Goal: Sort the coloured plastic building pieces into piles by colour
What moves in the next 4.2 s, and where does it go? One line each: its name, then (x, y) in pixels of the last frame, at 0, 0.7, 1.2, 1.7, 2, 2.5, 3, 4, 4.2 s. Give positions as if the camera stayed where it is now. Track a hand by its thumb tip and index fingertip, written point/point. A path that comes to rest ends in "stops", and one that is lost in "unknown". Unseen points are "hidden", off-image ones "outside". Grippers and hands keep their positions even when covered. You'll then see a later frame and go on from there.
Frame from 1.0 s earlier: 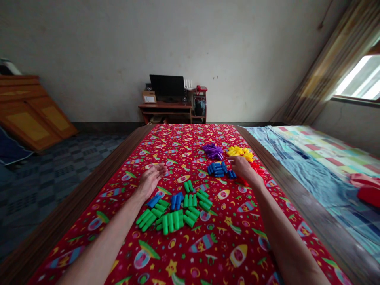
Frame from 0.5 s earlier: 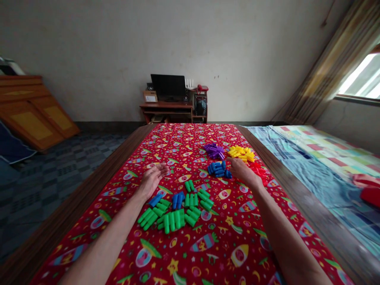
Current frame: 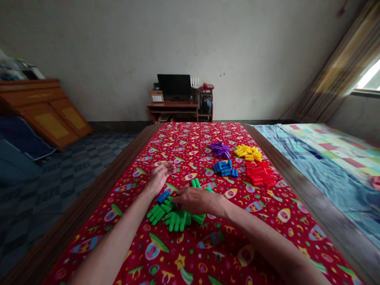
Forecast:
blue building piece: (207, 180) (234, 162) hidden hidden hidden hidden hidden hidden hidden
blue building piece: (185, 196) (185, 196) (185, 196) (186, 190) (225, 164) (227, 176) hidden hidden hidden
left hand: (169, 168)/(170, 163) (169, 169)/(171, 164) (169, 169)/(172, 164) (170, 169)/(172, 164) (169, 169)/(171, 164) (170, 170)/(171, 164) (160, 165)/(162, 159) (168, 167)/(169, 162) (168, 189)/(171, 176)
right hand: (182, 204)/(176, 205) (240, 160)/(234, 161) (227, 158)/(221, 161) (190, 189)/(186, 188) (229, 167)/(223, 164) (234, 170)/(229, 171) (165, 199)/(158, 202) (208, 173)/(211, 175) (203, 227)/(194, 195)

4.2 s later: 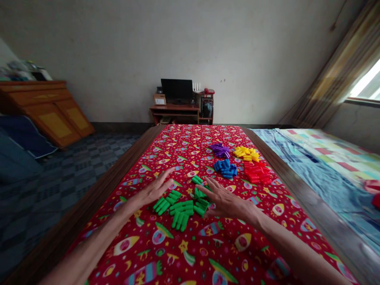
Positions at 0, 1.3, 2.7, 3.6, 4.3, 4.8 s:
pile of green building pieces: (183, 206) (200, 179) stops
left hand: (173, 184)/(175, 173) (194, 181)/(197, 176) (193, 180)/(196, 174) (192, 179)/(196, 174) stops
right hand: (204, 218)/(197, 189) (237, 194)/(231, 189) (218, 188)/(211, 186) (246, 194)/(242, 190) (212, 185)/(211, 186) (243, 183)/(243, 189)

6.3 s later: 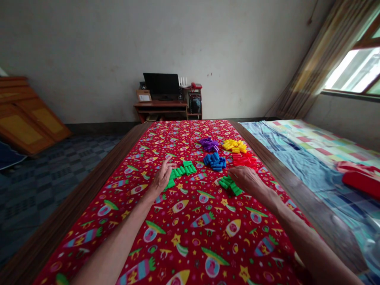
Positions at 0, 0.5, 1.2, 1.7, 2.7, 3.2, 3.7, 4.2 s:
right hand: (232, 175)/(233, 181) (185, 179)/(180, 173) (226, 184)/(218, 184) (199, 173)/(193, 173) (240, 191)/(234, 181) (184, 178)/(177, 176) (229, 179)/(224, 175) (201, 186)/(200, 188)

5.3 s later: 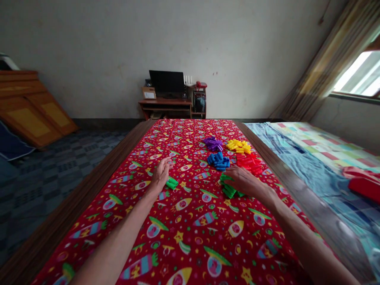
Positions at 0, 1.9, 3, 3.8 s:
pile of green building pieces: (231, 187) (239, 186) stops
left hand: (169, 163)/(171, 158) (230, 192)/(234, 178) (160, 166)/(163, 161) (162, 170)/(168, 167)

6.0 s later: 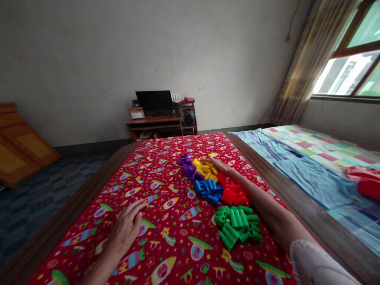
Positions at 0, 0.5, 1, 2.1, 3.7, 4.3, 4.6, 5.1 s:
pile of green building pieces: (237, 225) (237, 225) (237, 225) (194, 218) (127, 235) (104, 219) (124, 209) outside
pile of purple building pieces: (186, 165) (178, 172) (180, 194) (140, 203) hidden hidden hidden hidden
pile of yellow building pieces: (205, 169) (203, 176) (201, 183) (172, 202) hidden hidden hidden (143, 221)
pile of red building pieces: (233, 192) (232, 195) (231, 198) (177, 197) (137, 197) (145, 191) (148, 188) (150, 191)
pile of blue building pieces: (208, 191) (208, 191) (208, 191) (156, 231) (124, 230) (108, 247) stops
left hand: (140, 211)/(147, 204) (149, 182)/(150, 173) (202, 172)/(203, 172) (205, 244)/(206, 234) (132, 185)/(134, 176) (133, 210)/(131, 189) (131, 198)/(128, 187) (130, 186)/(137, 183)

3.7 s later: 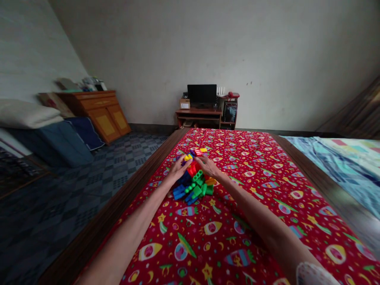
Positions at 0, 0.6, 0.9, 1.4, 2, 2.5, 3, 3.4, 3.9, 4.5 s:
pile of green building pieces: (198, 188) (194, 171) (201, 170) (204, 209) (204, 209) (204, 209) (204, 209) (204, 209) (190, 220) (222, 194)
pile of purple building pieces: hidden hidden hidden hidden hidden (190, 174) (204, 181) (208, 191) (211, 194) (211, 194)
pile of red building pieces: (192, 169) (197, 166) (199, 165) (207, 165) (234, 198) stops
pile of blue building pieces: (182, 188) (173, 195) stops
left hand: (192, 158)/(189, 153) (189, 177)/(189, 161) (186, 168)/(184, 160) (190, 158)/(192, 158) (209, 160)/(212, 162) (185, 164)/(191, 163) (199, 143)/(200, 146) (243, 170)/(247, 175) (188, 230)/(183, 192) (207, 155)/(208, 149)
right hand: (195, 156)/(192, 159) (198, 177)/(196, 164) (208, 170)/(210, 160) (210, 164)/(204, 158) (226, 157)/(220, 161) (239, 155)/(233, 158) (264, 167)/(261, 176) (261, 167)/(259, 176) (261, 167)/(260, 176) (265, 166)/(258, 168)

